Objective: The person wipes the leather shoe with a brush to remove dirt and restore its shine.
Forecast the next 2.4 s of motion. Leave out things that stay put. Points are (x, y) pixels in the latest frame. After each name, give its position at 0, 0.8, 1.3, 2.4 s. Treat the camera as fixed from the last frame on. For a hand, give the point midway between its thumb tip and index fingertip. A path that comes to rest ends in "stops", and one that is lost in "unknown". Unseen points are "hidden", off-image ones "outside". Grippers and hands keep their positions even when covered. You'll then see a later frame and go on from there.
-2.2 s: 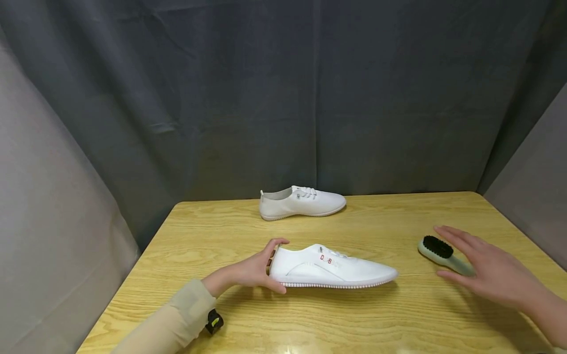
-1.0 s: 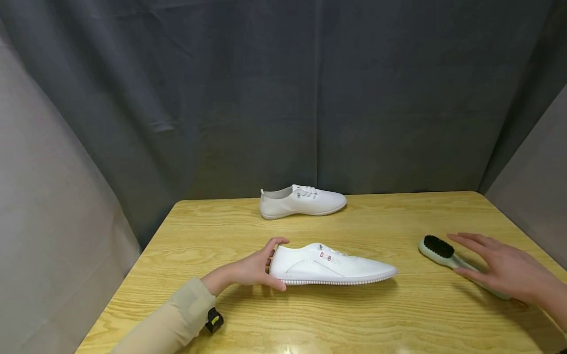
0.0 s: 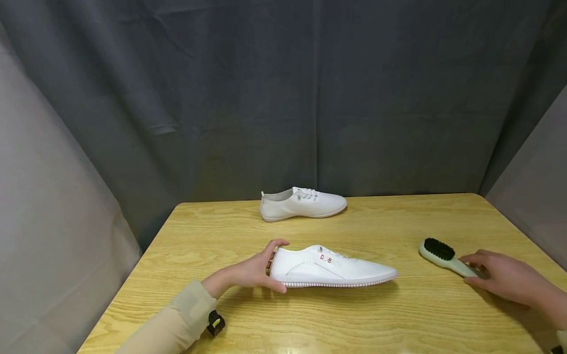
pale green shoe brush: (460, 266) (447, 246) (429, 233) (400, 229)
right hand: (463, 268) (453, 249) (439, 235) (418, 230)

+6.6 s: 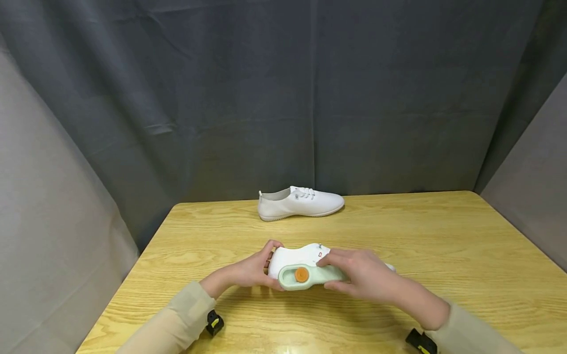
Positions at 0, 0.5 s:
pale green shoe brush: (312, 276) (318, 261)
right hand: (328, 274) (334, 260)

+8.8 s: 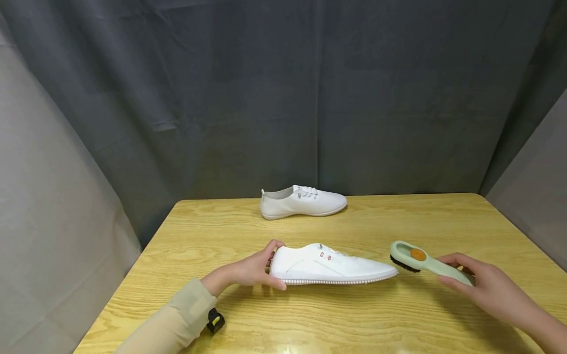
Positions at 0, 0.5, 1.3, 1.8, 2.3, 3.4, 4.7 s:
pale green shoe brush: (429, 264) (385, 259) (411, 257) (396, 254) (396, 253) (399, 256) (407, 258)
left hand: (295, 264) (294, 264) (295, 263) (288, 259) (286, 258) (292, 253) (296, 253)
right hand: (437, 267) (397, 262) (421, 261) (406, 256) (406, 256) (410, 259) (416, 261)

